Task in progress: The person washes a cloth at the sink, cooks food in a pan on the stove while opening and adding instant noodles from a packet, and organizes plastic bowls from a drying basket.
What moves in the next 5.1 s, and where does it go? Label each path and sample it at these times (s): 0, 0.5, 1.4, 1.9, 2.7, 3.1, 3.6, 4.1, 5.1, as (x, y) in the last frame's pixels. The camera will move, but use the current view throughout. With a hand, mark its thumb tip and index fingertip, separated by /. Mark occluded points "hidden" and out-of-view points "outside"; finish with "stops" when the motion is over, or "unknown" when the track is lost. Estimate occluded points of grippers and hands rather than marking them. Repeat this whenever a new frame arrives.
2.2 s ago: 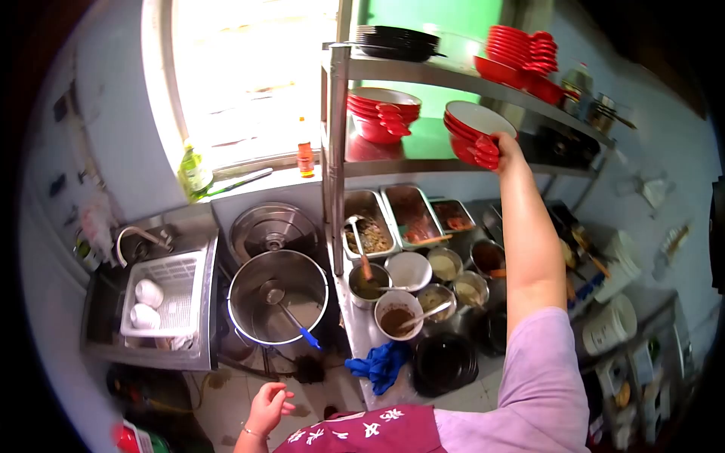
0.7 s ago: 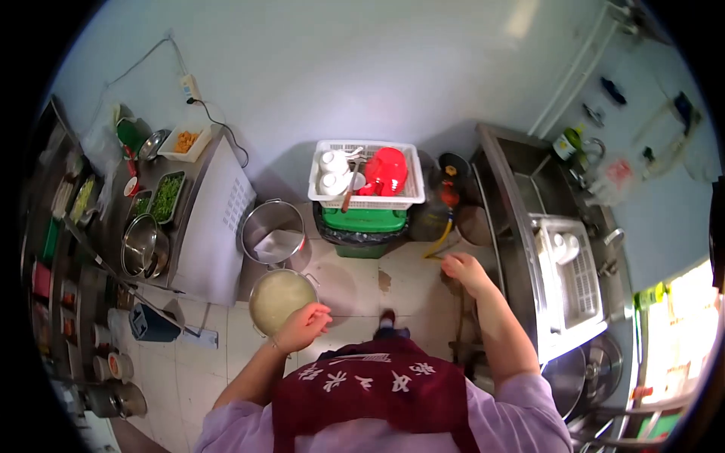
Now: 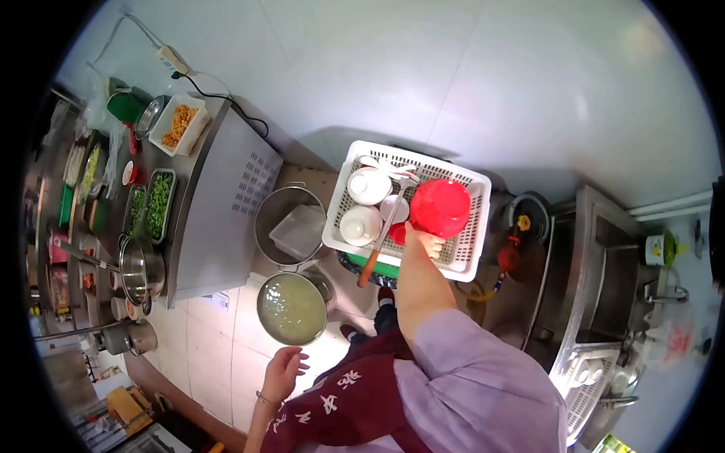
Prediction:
stack of red handled bowls: (441, 207) (441, 207) (459, 194) (457, 201) (469, 364) outside outside outside hidden
left hand: (297, 358)/(300, 352) (286, 356)/(288, 350) (293, 318)/(296, 312) (419, 211)/(416, 205) (436, 373)/(449, 346) outside outside outside outside
right hand: (408, 225)/(445, 243) (412, 227)/(434, 239) (441, 237)/(444, 238) (464, 259)/(447, 256) (463, 412)/(487, 388) outside outside outside unknown

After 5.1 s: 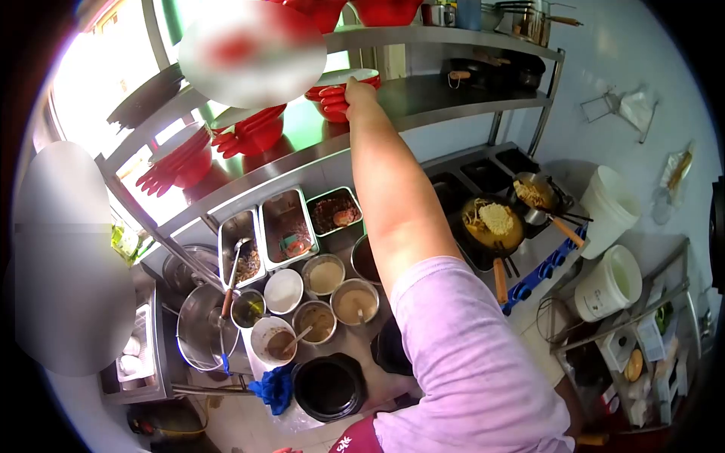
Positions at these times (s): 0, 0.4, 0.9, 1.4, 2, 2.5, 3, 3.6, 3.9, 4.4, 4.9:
left hand: (286, 452)/(293, 449) outside outside unknown
right hand: (349, 82)/(356, 90) (280, 246)/(269, 257) outside outside outside outside outside outside outside outside outside

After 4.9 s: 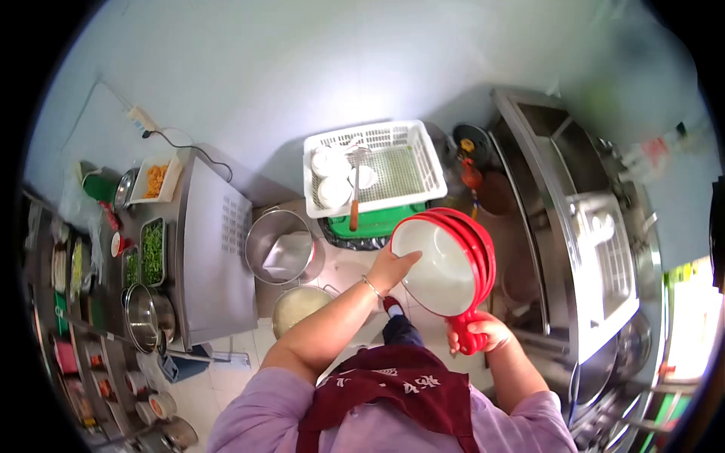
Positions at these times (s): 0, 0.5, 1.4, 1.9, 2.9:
stack of red handled bowls: (442, 263) (479, 434) (491, 410) (491, 388) outside
white plastic drying basket: (373, 168) (373, 168) (380, 172) (391, 169) outside
left hand: (419, 253)/(419, 241) (461, 416)/(461, 400) (380, 204)/(383, 200) (395, 200)/(398, 198) outside
right hand: (474, 325)/(450, 323) (470, 452)/(467, 444) (474, 435)/(465, 432) (477, 415)/(465, 413) outside

